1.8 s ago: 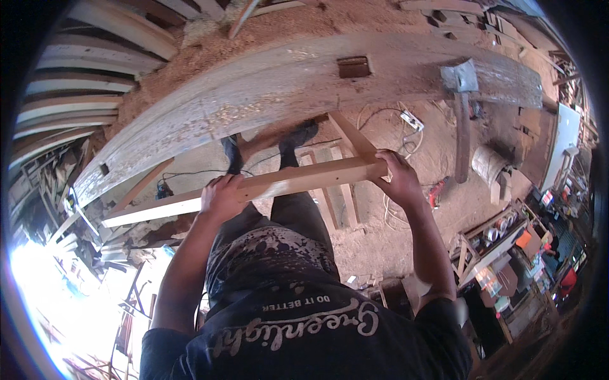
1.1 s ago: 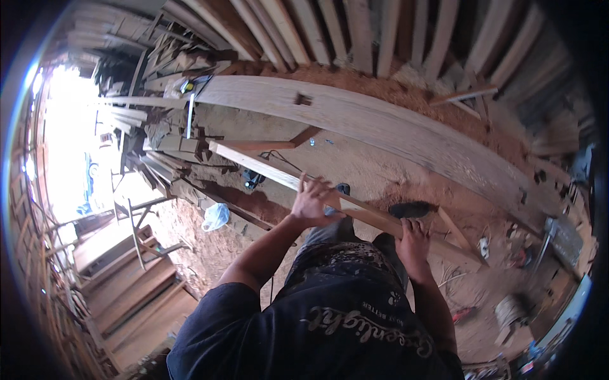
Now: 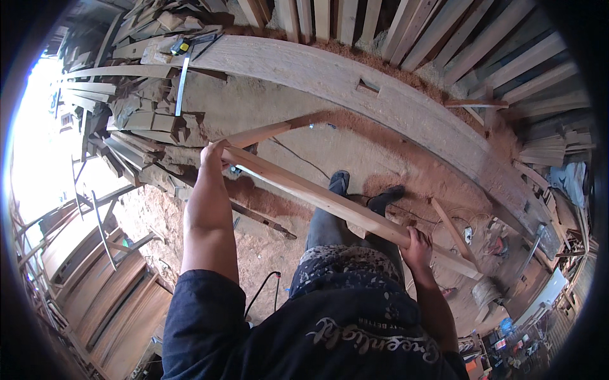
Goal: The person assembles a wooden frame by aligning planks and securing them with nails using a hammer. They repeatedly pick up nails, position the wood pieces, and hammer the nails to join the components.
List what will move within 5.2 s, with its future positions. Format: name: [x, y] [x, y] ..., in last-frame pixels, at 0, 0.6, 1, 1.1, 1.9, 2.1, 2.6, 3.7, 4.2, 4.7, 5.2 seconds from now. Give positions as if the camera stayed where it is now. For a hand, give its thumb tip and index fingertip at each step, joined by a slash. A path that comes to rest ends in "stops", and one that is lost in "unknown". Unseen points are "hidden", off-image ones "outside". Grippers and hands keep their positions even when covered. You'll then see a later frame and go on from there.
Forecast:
light wooden frame: [341, 206] [344, 196] [349, 190] [359, 193] [383, 181] [380, 183] [372, 169] [383, 129] [420, 165] [419, 171] [418, 172]
left hand: [229, 143]/[223, 146] [230, 134]/[224, 138] [228, 132]/[226, 126] [226, 125]/[228, 121] [258, 112]/[262, 119] [253, 117]/[258, 123] [344, 172]/[348, 171] [313, 232]/[307, 228] [297, 253]/[288, 249] [317, 244]/[311, 239] [296, 248]/[288, 244]
right hand: [402, 245]/[410, 227] [402, 235]/[410, 215] [403, 226]/[410, 207] [403, 225]/[411, 206] [435, 223]/[445, 210] [434, 223]/[443, 211] [409, 204]/[420, 187] [438, 179]/[449, 158] [424, 186]/[441, 166] [427, 194]/[438, 171] [415, 188]/[432, 169]

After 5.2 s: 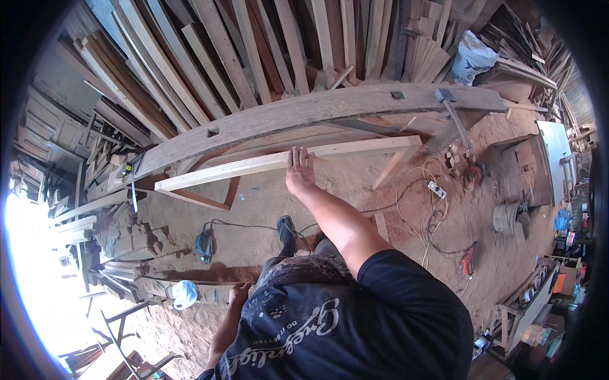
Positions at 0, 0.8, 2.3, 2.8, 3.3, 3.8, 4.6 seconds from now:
light wooden frame: [284, 160] [286, 158] [275, 157] [259, 155] [278, 155] [282, 154] [298, 180]
left hand: [250, 281]/[246, 284] [257, 281]/[256, 285] [267, 269]/[262, 269] [266, 275]/[263, 270] [265, 284]/[270, 289] [233, 244]/[234, 249] [137, 169]/[131, 160]
right hand: [293, 172]/[292, 149] [320, 178]/[309, 149] [324, 179]/[313, 149] [325, 174]/[311, 145] [337, 174]/[322, 144] [322, 161]/[317, 133] [338, 248]/[350, 238]

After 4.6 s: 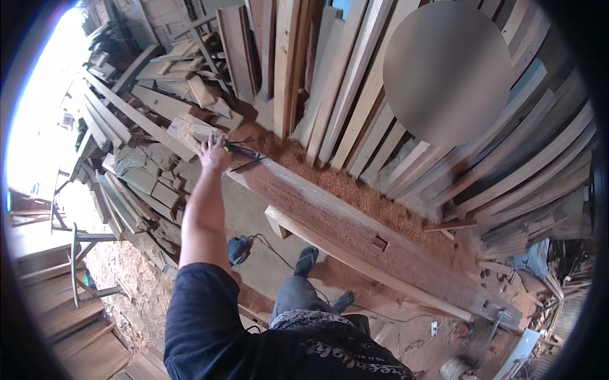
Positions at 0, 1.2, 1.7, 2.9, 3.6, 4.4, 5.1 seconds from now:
yellow and black tape measure: [224, 146] [377, 293] [412, 286] [482, 310] [482, 313] [430, 314] [374, 273]
left hand: [228, 155]/[224, 136] [291, 240]/[292, 238] [249, 198]/[249, 197] [325, 301]/[319, 298] [326, 311]/[320, 307] [378, 322]/[368, 322] outside
right hand: [370, 354]/[379, 348] [370, 299]/[374, 282] [408, 288]/[411, 283] [476, 307]/[476, 303] [474, 310]/[475, 305] [412, 312]/[421, 294] [364, 251]/[363, 251]

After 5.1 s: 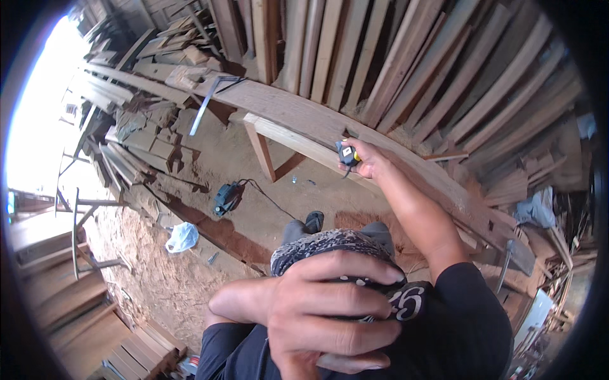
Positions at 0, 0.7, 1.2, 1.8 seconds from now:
yellow and black tape measure: [348, 155] [282, 102] stops
left hand: [381, 374]/[389, 376] [262, 269]/[252, 264] [302, 212]/[296, 206] [307, 224]/[301, 221]
right hand: [341, 143]/[341, 146] [293, 108]/[300, 99] [381, 248]/[377, 245] [361, 323]/[360, 310]

